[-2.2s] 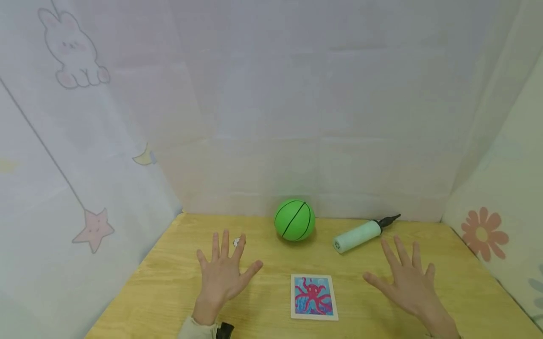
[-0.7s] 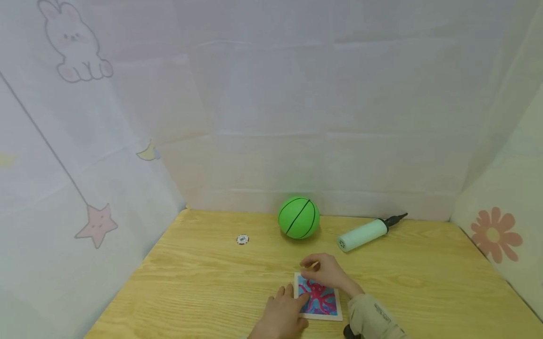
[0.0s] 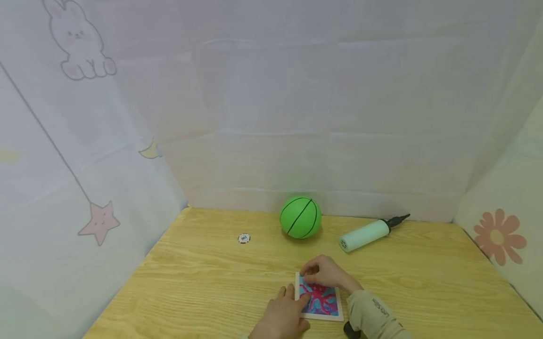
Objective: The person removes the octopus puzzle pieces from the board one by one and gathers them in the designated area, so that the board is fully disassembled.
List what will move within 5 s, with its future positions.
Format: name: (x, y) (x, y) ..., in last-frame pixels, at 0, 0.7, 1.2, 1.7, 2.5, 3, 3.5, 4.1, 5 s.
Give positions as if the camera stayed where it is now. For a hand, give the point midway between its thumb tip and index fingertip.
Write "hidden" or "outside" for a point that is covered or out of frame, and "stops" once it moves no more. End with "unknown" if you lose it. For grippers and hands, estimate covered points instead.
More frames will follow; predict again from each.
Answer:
blue and pink corner puzzle piece: (305, 282) (305, 282) (305, 282) (305, 281) (305, 279) (308, 273) (333, 266) (354, 273) (353, 275)
right hand: (294, 278) (295, 278) (295, 275) (294, 272) (295, 276) (300, 268) (326, 261) (345, 268) (347, 272)

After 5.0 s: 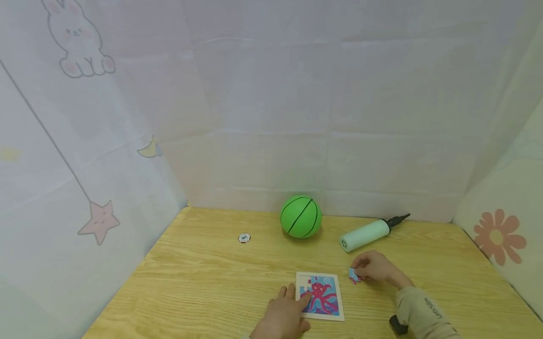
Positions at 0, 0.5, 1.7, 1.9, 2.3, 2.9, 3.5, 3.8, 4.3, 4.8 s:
left hand: (304, 310) (304, 310) (307, 319) stops
right hand: (347, 271) (347, 272) (315, 268) (309, 272) (304, 274) (301, 277) (302, 279) (303, 279) (304, 278) (306, 272)

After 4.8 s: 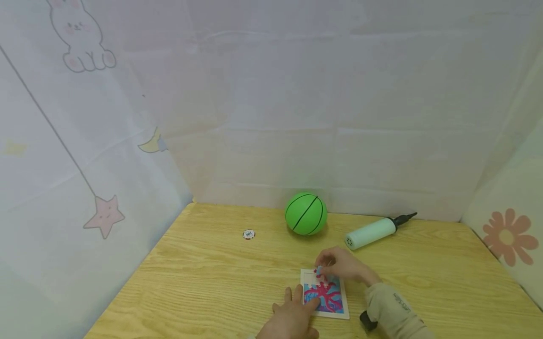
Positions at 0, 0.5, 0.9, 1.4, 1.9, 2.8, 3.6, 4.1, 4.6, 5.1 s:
blue and pink edge puzzle piece: (320, 272) (344, 267) (361, 269) (382, 274) (389, 279) stops
right hand: (311, 270) (335, 264) (353, 263) (371, 269) (377, 274) (377, 276) (368, 267) (339, 266) (320, 273) (319, 275)

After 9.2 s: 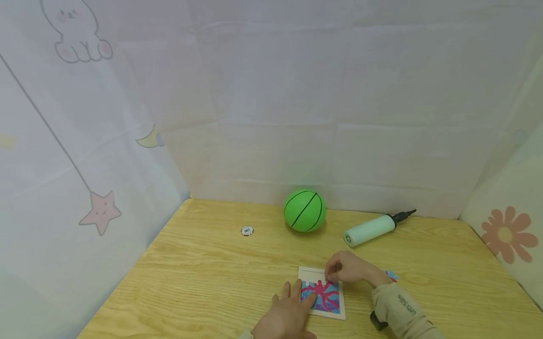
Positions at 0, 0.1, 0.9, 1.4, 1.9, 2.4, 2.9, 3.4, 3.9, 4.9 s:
light blue corner puzzle piece: (333, 280) (333, 279) (331, 277) (331, 277) (342, 271) (368, 264) (399, 272) (415, 282) stops
right hand: (321, 278) (321, 278) (321, 276) (322, 275) (334, 265) (359, 257) (388, 265) (405, 276) (406, 278) (349, 264)

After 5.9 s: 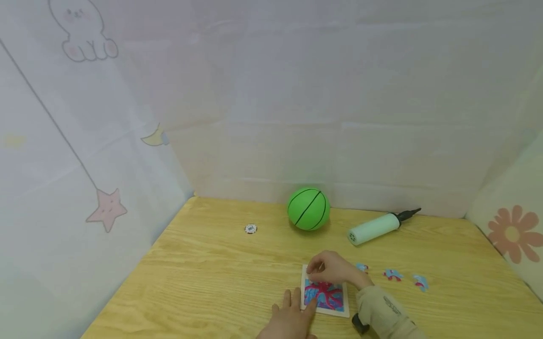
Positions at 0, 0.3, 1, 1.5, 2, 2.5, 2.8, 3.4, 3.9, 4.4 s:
blue puzzle piece with pink tentacle: (311, 286) (311, 286) (311, 286) (311, 286) (311, 286) (311, 284) (312, 283) (320, 277) (340, 272) (360, 279)
right hand: (302, 277) (300, 277) (301, 280) (301, 280) (301, 279) (302, 280) (301, 281) (308, 271) (328, 266) (347, 271)

